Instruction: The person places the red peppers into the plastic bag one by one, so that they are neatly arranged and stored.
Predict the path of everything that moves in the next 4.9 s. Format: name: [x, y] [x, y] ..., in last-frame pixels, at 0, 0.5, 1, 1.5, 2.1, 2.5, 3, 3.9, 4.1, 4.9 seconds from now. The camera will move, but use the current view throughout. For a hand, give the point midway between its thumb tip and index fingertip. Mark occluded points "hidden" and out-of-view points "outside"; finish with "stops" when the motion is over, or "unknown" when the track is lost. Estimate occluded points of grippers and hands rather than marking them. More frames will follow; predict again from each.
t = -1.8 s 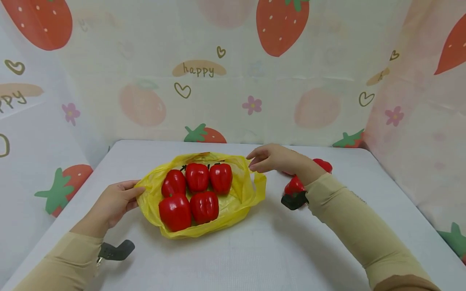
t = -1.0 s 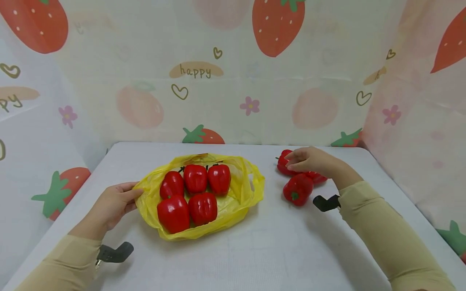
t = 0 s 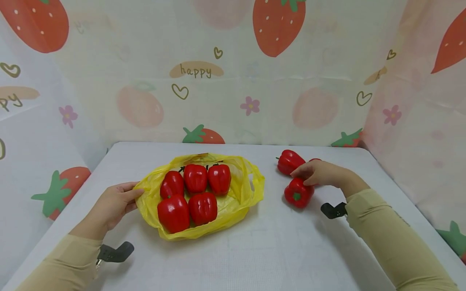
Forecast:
red bell pepper: [299, 192] [300, 197] [300, 201] [295, 207] [292, 208] [293, 210] [292, 212] [276, 167] [263, 165] [239, 187]
right hand: [291, 177] [292, 181] [292, 184] [291, 192] [285, 193] [286, 196] [285, 198] [272, 159] [261, 157] [236, 176]

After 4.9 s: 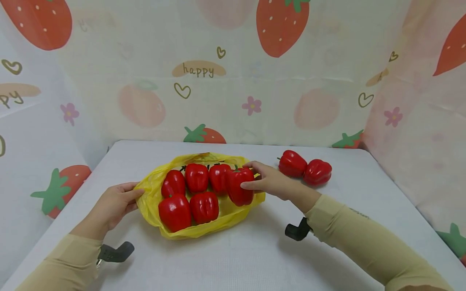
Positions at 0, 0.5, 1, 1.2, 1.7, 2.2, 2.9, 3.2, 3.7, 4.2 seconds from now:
red bell pepper: [241, 187] [237, 202] [234, 210] [233, 208] [231, 204] stops
right hand: [238, 176] [235, 191] [232, 198] [231, 197] [227, 194] [227, 192] [234, 185] [244, 176] [270, 162] [303, 158]

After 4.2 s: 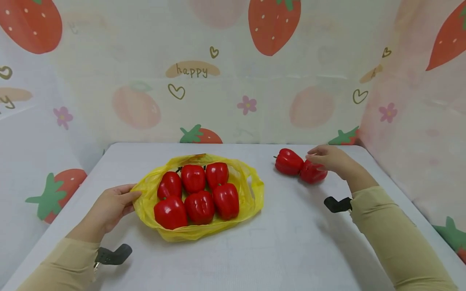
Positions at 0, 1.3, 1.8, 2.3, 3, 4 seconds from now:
red bell pepper: [313, 171] [312, 170] [312, 171] [311, 172] [314, 169] [286, 143]
right hand: [299, 156] [313, 163] [310, 165] [309, 166] [310, 163] [283, 140]

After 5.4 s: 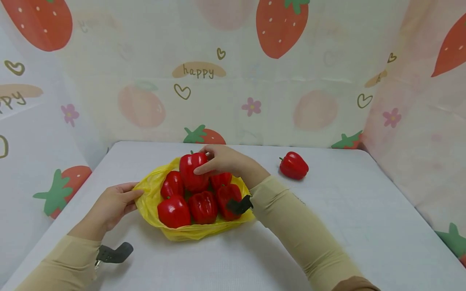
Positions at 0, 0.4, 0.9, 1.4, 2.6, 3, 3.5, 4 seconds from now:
red bell pepper: [194, 172] [187, 179] [188, 180] [190, 180] [194, 183] stops
right hand: [196, 164] [189, 171] [190, 173] [192, 175] [221, 151] [246, 142] [278, 142] [289, 148]

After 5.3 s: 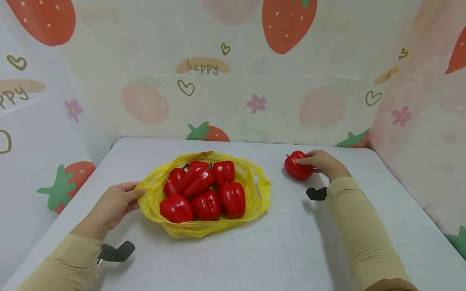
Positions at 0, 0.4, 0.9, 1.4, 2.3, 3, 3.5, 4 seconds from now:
red bell pepper: [299, 166] [298, 166] [298, 168] [296, 160] [265, 155] [234, 165] [220, 168] hidden
right hand: [293, 159] [292, 159] [292, 161] [290, 154] [260, 149] [230, 158] [217, 162] unknown

